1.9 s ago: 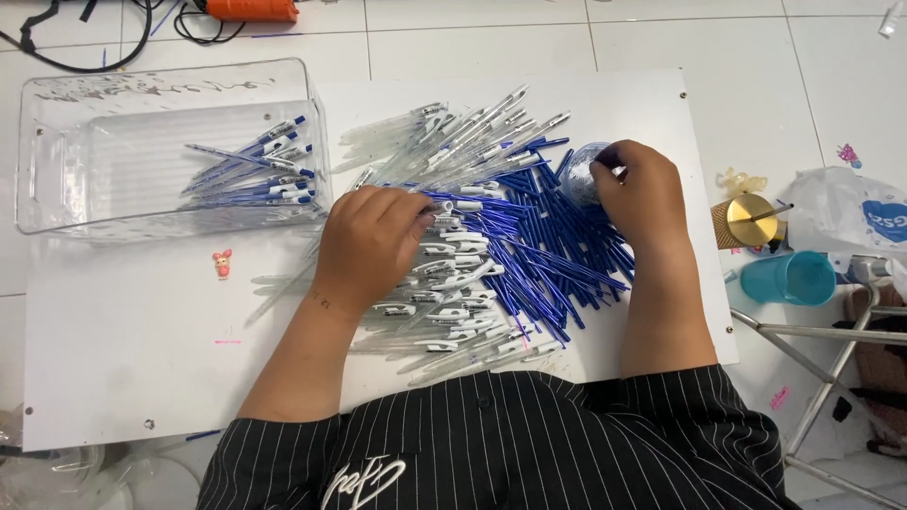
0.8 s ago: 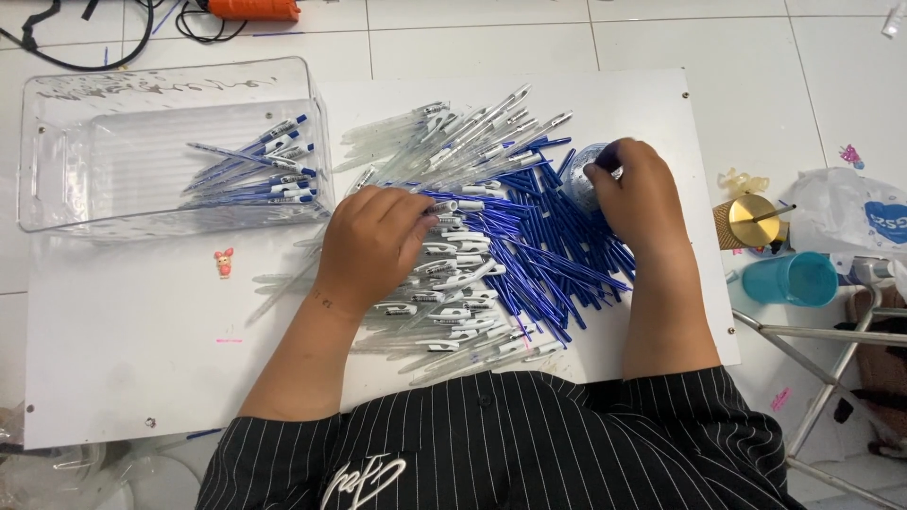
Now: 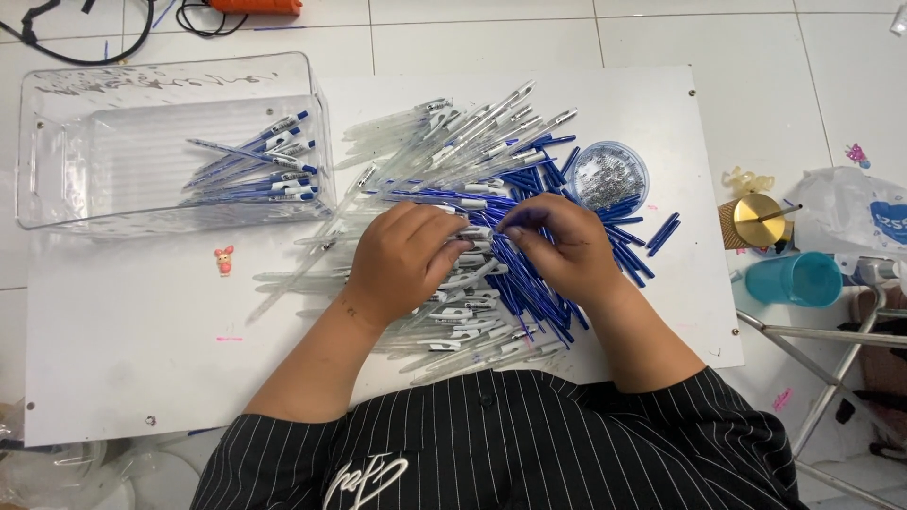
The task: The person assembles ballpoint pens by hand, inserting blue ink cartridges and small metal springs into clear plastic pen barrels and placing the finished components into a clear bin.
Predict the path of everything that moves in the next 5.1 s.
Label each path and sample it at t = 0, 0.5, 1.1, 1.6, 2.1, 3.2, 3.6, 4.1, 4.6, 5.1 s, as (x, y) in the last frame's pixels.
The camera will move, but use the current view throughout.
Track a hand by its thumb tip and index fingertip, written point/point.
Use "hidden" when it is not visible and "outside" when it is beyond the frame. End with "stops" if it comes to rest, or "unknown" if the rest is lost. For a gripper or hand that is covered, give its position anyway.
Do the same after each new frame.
clear pen barrel with white clip: (469, 232) (465, 225) (451, 209) (440, 203) (463, 220) (455, 214) (460, 222) (460, 236) (459, 218) (465, 228)
left hand: (466, 241)/(466, 223) (463, 237)/(462, 215) (450, 222)/(447, 201) (439, 214)/(435, 193) (454, 229)/(457, 212) (447, 224)/(451, 207) (454, 233)/(461, 208) (464, 243)/(467, 212) (447, 229)/(451, 212) (455, 239)/(462, 223)
right hand: (509, 225)/(502, 218) (497, 239)/(496, 197) (506, 200)/(504, 189) (605, 171)/(597, 174) (539, 214)/(531, 182) (536, 212)/(526, 199) (518, 213)/(509, 208) (503, 233)/(495, 230) (520, 211)/(516, 211) (524, 207)/(518, 241)

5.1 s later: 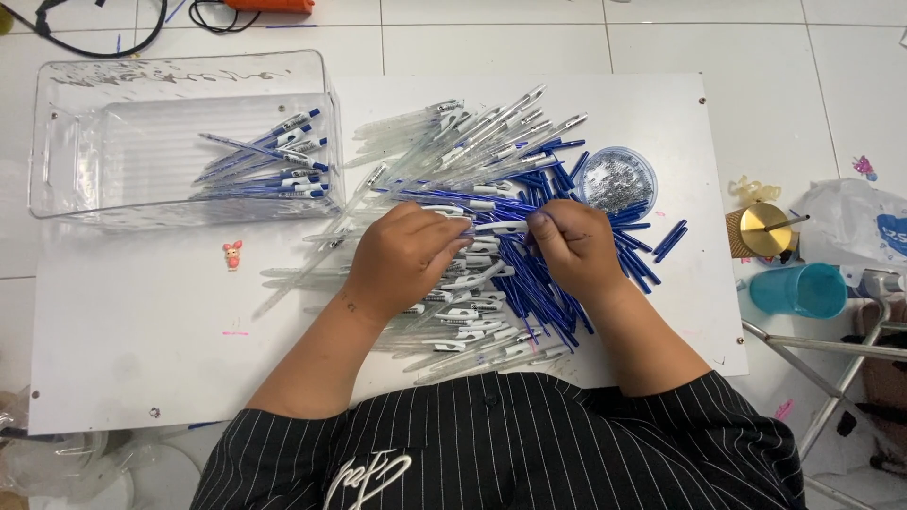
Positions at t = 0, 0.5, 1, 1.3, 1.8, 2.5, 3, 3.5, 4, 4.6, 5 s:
clear pen barrel with white clip: (475, 228) (465, 216) (316, 196) (209, 182) stops
clear pen barrel with white clip: hidden hidden hidden hidden (413, 231) (470, 233) (482, 240) (454, 211) (453, 212) (480, 240) (406, 195)
thin blue ink cartridge: hidden hidden hidden hidden hidden hidden hidden hidden (524, 214) (507, 239) hidden
left hand: (464, 239)/(472, 224) (447, 223)/(455, 215) (261, 157)/(272, 138) (407, 228)/(410, 219) (408, 231)/(412, 226) (465, 236)/(470, 229) (481, 248)/(485, 232) (454, 218)/(453, 203) (452, 221)/(451, 204) (469, 245)/(475, 231) (428, 202)/(418, 181)
right hand: (533, 209)/(526, 243) (546, 190)/(526, 237) (622, 148)/(605, 167) (624, 171)/(628, 165) (599, 192)/(600, 178) (531, 218)/(523, 207) (508, 239)/(503, 220) (518, 231)/(514, 219) (535, 233)/(529, 214) (522, 240)/(514, 231) (616, 170)/(627, 150)

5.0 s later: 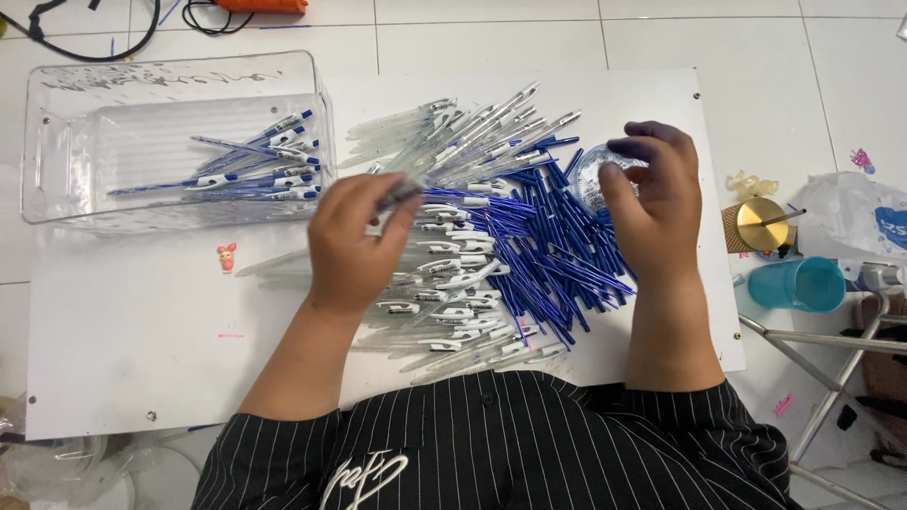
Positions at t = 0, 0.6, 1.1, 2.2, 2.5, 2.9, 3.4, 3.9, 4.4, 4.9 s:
clear pen barrel with white clip: (397, 194) (445, 208) (459, 211) (462, 221) (465, 236) (460, 242) (461, 238) (469, 248) hidden hidden
left hand: (419, 201)/(408, 180) (442, 220)/(439, 199) (452, 226)/(455, 205) (455, 235)/(460, 213) (459, 246)/(464, 227) (462, 257)/(465, 220) (453, 254)/(458, 210) (455, 259)/(467, 231) (293, 177)/(299, 155) (397, 198)/(395, 175)
right hand: (607, 165)/(618, 145) (547, 207)/(557, 191) (546, 212)/(557, 199) (517, 217)/(512, 209) (508, 228)/(502, 226) (504, 239)/(503, 236) (499, 239)/(492, 220) (502, 243)/(499, 253) (580, 163)/(578, 161) (616, 160)/(628, 140)

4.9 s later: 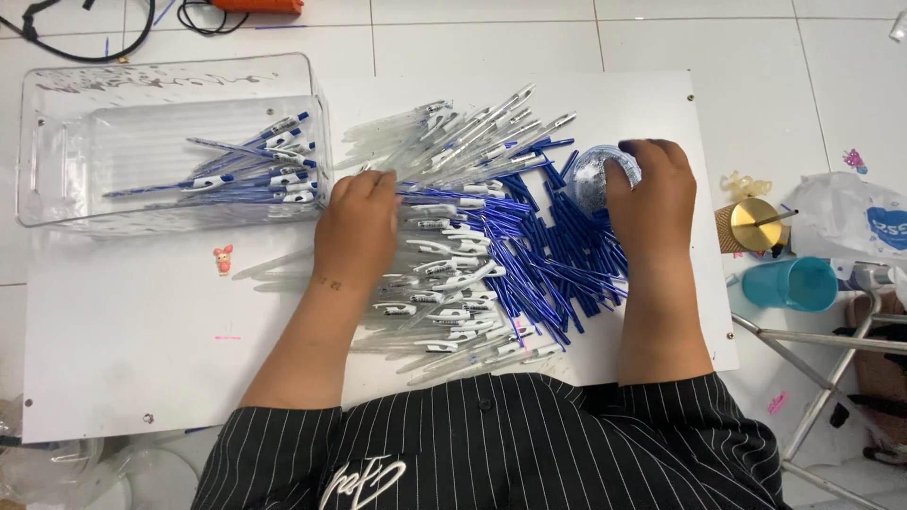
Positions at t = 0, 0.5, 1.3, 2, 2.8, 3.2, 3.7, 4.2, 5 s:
clear pen barrel with white clip: hidden (372, 172) (438, 193) (458, 210) (459, 212) (460, 217) (442, 194) (430, 182) (463, 223)
left hand: (395, 202)/(392, 178) (374, 210)/(384, 191) (406, 212)/(427, 192) (417, 219)/(447, 201) (416, 222)/(449, 204) (420, 225)/(452, 212) (430, 215)/(438, 200) (407, 194)/(416, 196) (452, 228)/(458, 220)
right hand: (614, 163)/(626, 143) (606, 182)/(618, 171) (611, 179)/(617, 170) (553, 202)/(547, 193) (556, 198)/(549, 191) (545, 205)/(540, 196) (521, 229)/(529, 172) (528, 225)/(525, 206) (604, 198)/(563, 200)

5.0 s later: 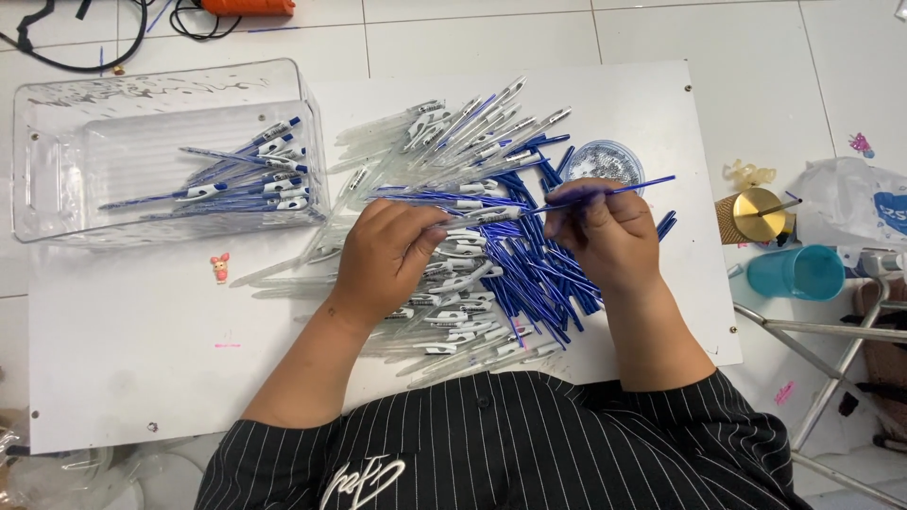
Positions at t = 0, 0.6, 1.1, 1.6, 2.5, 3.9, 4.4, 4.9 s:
clear pen barrel with white clip: (453, 222) (431, 194) (437, 199) (445, 206) (464, 223) (398, 172) hidden hidden
blue plastic pen plunger: hidden hidden (565, 187) (536, 196) (527, 217) hidden hidden hidden
left hand: (442, 228)/(448, 219) (418, 206)/(422, 201) (426, 209)/(427, 198) (433, 216)/(438, 204) (451, 234)/(454, 224) (366, 185)/(382, 163) (263, 169)/(280, 144) (402, 220)/(406, 206)
right hand: (597, 193)/(556, 195) (531, 236)/(538, 217) (551, 203)/(554, 177) (552, 199)/(552, 180) (521, 214)/(518, 210) (566, 179)/(537, 169) (591, 146)/(583, 143) (595, 177)/(603, 164)

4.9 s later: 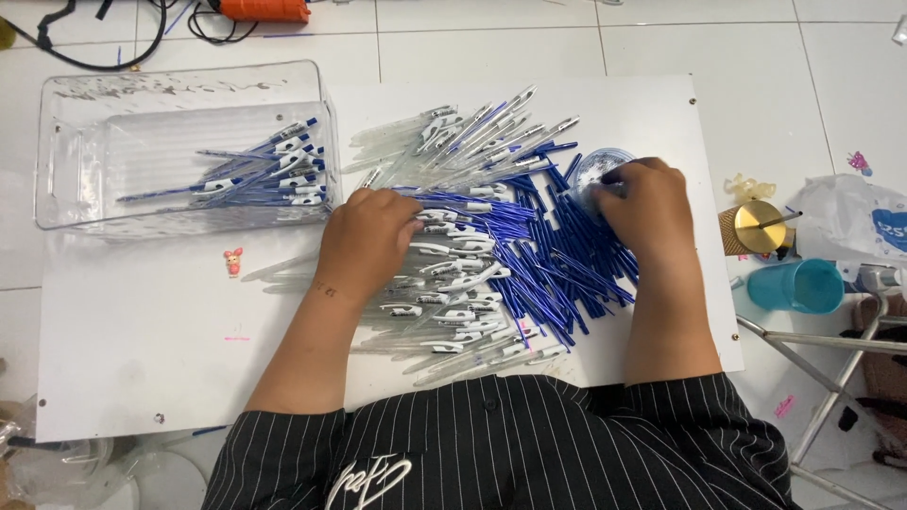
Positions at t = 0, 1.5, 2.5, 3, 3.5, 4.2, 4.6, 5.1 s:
clear pen barrel with white clip: (422, 217) (474, 230) (457, 217) (461, 218) (452, 211) (468, 220) (466, 223) (447, 212)
left hand: (412, 226)/(415, 213) (467, 242)/(472, 224) (450, 225)/(454, 208) (453, 228)/(457, 213) (442, 219)/(449, 203) (459, 230)/(464, 213) (462, 233)/(464, 215) (441, 223)/(439, 204)
right hand: (599, 191)/(607, 178) (514, 228)/(507, 220) (518, 240)/(513, 225) (527, 238)/(522, 223) (602, 181)/(590, 181) (518, 227)/(513, 176) (521, 220)/(508, 171) (536, 203)/(539, 192)

